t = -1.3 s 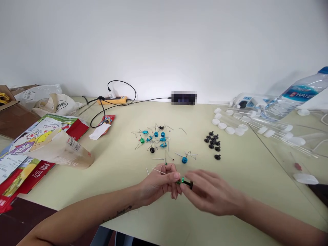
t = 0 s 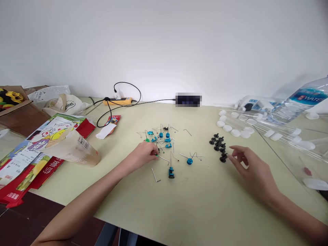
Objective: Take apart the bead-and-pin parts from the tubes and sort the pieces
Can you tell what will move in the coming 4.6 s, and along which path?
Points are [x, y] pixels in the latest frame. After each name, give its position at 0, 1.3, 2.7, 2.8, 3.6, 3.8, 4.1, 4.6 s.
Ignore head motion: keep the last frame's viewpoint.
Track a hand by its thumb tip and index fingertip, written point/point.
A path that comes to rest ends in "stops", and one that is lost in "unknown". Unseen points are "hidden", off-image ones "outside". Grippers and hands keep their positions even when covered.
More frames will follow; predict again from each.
blue metal clamp with wire pin: [171, 172] [177, 166] [179, 165] [177, 163] [179, 166] [178, 163] [178, 164] [179, 176]
black thumb screw: [171, 177] hidden [185, 164] [185, 163] [186, 165] [187, 163] [187, 163] [191, 165]
left hand: [158, 157]/[158, 157] [178, 168]/[178, 170] [176, 167]/[175, 169] [176, 167]/[175, 169] [176, 168]/[176, 170] [176, 167]/[176, 169] [176, 167]/[175, 168] [179, 174]/[178, 182]
right hand: [229, 158]/[228, 152] [185, 162]/[184, 165] [189, 165]/[187, 166] [188, 169]/[184, 158] [188, 167]/[188, 163] [189, 169]/[184, 156] [189, 169]/[186, 160] [193, 165]/[189, 169]

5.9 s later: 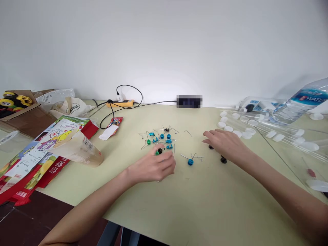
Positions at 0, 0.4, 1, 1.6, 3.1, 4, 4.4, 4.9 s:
blue metal clamp with wire pin: [191, 162] [191, 162] [184, 167] [187, 161] stops
white plastic tube cap: [229, 128] [229, 128] [229, 128] [229, 128] [186, 171] [177, 173] [174, 176] [174, 176]
small silver hex key: [189, 133] [189, 133] [189, 133] [189, 133] [189, 133] [189, 133] [193, 137] [200, 144]
left hand: [167, 164]/[170, 165] [147, 135]/[152, 134] [182, 179]/[180, 174] [176, 161]/[177, 154] [183, 181]/[174, 172] [178, 186]/[180, 173] [174, 171]/[177, 163] [187, 161]/[186, 159]
right hand: [207, 139]/[210, 143] [208, 152]/[201, 153] [189, 161]/[190, 169] [225, 130]/[225, 128] [241, 136]/[237, 136] unknown

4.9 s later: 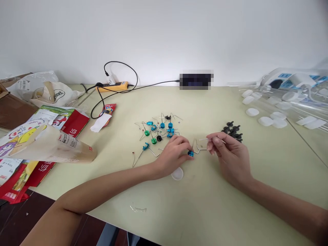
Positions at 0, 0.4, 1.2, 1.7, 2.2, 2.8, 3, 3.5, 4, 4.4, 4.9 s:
blue metal clamp with wire pin: [191, 154] [180, 154] [179, 149] [177, 151] [179, 150] [174, 148] [174, 150] [172, 156] [173, 153] [174, 154] hidden
small silver hex key: [211, 138] [191, 154] [185, 151] [185, 153] [185, 151] [186, 152] [187, 153] [190, 158] [190, 158] [189, 160] [189, 160]
left hand: [193, 157]/[192, 154] [184, 158]/[184, 155] [180, 151]/[184, 149] [181, 154]/[178, 149] [181, 152]/[181, 152] [180, 150]/[181, 155] [181, 151]/[181, 157] [181, 158]/[183, 161] [182, 155]/[181, 164] [181, 157]/[182, 162] [179, 160]/[183, 161]
right hand: [214, 136]/[207, 137] [196, 152]/[194, 154] [192, 154]/[191, 161] [192, 155]/[191, 162] [198, 158]/[188, 161] [194, 151]/[189, 159] [190, 154]/[190, 167] [196, 148]/[194, 171] [196, 158]/[187, 154] [192, 162]/[186, 165] [192, 160]/[192, 175]

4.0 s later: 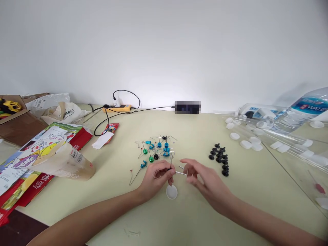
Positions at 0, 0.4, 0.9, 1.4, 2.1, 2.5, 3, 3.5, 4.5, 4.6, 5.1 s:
small silver hex key: [181, 174] [181, 176] [181, 176] [185, 182] [181, 178] [181, 174] [185, 169] [185, 170] [176, 167] [177, 167] [179, 169]
left hand: [175, 171]/[175, 180] [174, 173]/[176, 178] [173, 176]/[176, 177] [173, 178]/[178, 180] [174, 177]/[178, 179] [176, 176]/[177, 178] [174, 188]/[179, 190] [172, 171]/[170, 177] [172, 172]/[174, 165] [169, 166]/[170, 161] [152, 162]/[155, 160]
right hand: [187, 174]/[180, 171] [183, 178]/[179, 182] [183, 176]/[184, 191] [184, 171]/[186, 194] [183, 173]/[184, 194] [192, 180]/[183, 177] [191, 166]/[187, 169] [194, 161]/[189, 163] [188, 170]/[179, 168] [189, 169]/[181, 169] [191, 167]/[187, 168]

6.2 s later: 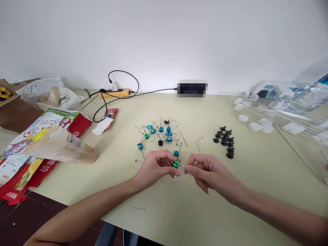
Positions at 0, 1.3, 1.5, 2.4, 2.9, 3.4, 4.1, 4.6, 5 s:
green metal clamp with wire pin: [176, 164] [164, 163] [161, 163] hidden hidden hidden hidden hidden [163, 157]
small silver hex key: [182, 165] [185, 169] [183, 166] [185, 166] [184, 167] [184, 173] [182, 165] [192, 146] [192, 145]
left hand: [182, 172]/[179, 165] [168, 176]/[182, 178] [176, 164]/[179, 169] [174, 165]/[177, 170] [178, 166]/[180, 172] [171, 173]/[178, 175] [176, 164]/[177, 169] [176, 167]/[180, 170] [173, 158]/[170, 159]
right hand: [186, 165]/[191, 177] [189, 162]/[198, 180] [195, 172]/[183, 174] [192, 166]/[184, 167] [193, 170]/[185, 176] [189, 172]/[185, 186] [192, 169]/[184, 172] [206, 149]/[197, 147] [204, 148]/[196, 148]

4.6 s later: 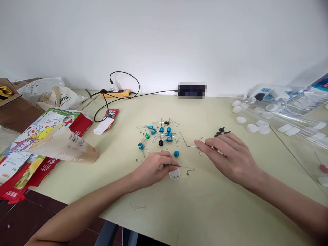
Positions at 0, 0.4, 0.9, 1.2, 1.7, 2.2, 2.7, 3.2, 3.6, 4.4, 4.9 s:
green metal clamp with wire pin: hidden [164, 157] [158, 153] [155, 152] [149, 148] stops
small silver hex key: [192, 146] [192, 145] [189, 153] [188, 151] [183, 159] [182, 161] [183, 169] [183, 167] [188, 169] [184, 177] [191, 174]
black metal clamp with wire pin: [161, 143] [161, 143] [161, 143] [161, 142] [175, 157] [175, 162] [175, 174] hidden hidden hidden hidden
left hand: [177, 166]/[181, 169] [173, 158]/[171, 158] [160, 147]/[160, 145] [162, 144]/[162, 142] [180, 162]/[177, 158] [182, 168]/[176, 163] [182, 164]/[182, 176] [174, 168]/[180, 170] [176, 167]/[180, 170] [173, 175]/[178, 179] [173, 173]/[181, 175]
right hand: [205, 149]/[197, 147] [204, 147]/[196, 148] [190, 152]/[190, 161] [192, 152]/[187, 156] [189, 161]/[191, 170] [188, 160]/[189, 172] [192, 174]/[187, 174] [188, 168]/[191, 185] [195, 161]/[183, 166] [186, 169]/[186, 194] [193, 160]/[184, 173]

